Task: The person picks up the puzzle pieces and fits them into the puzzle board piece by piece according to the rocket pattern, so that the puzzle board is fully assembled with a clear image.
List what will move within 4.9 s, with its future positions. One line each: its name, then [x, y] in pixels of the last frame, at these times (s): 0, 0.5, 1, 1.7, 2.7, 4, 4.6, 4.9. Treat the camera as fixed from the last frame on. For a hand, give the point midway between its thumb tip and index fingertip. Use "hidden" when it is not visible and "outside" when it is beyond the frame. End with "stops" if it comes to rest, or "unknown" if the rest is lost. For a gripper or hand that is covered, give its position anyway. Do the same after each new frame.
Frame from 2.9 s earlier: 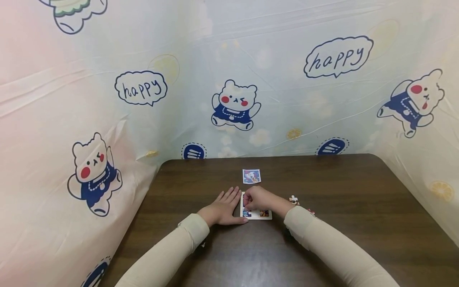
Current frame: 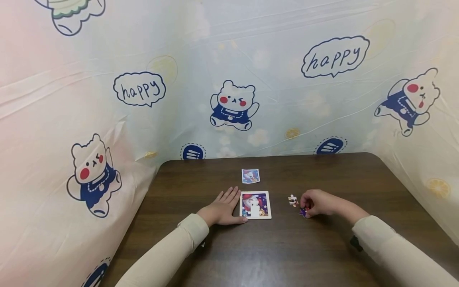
dark blue and orange puzzle piece: [305, 212] [303, 208] [292, 204] [270, 206] [256, 212] stops
right hand: [299, 213] [298, 207] [287, 202] [265, 203] [248, 209] stops

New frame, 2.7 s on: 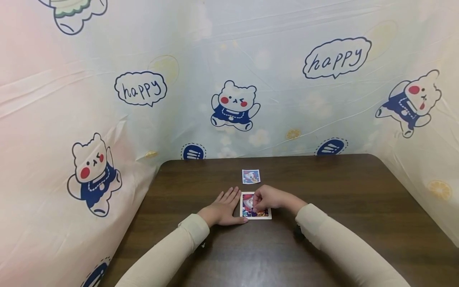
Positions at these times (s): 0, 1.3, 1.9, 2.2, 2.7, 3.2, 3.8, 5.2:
right hand: [248, 209] [247, 211] [246, 211] [247, 210] [259, 200] [271, 198] [283, 196] [285, 196]

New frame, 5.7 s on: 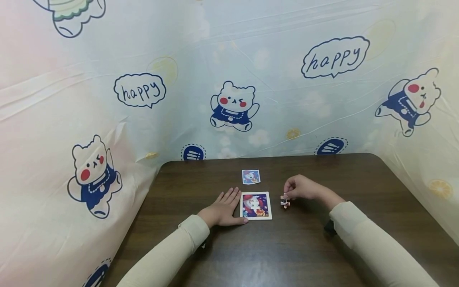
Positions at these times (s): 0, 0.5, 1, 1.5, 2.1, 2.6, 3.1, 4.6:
white and red puzzle piece: [285, 202] [275, 205] [262, 204] [255, 204] stops
right hand: [279, 196] [269, 199] [257, 200] [249, 200] stops

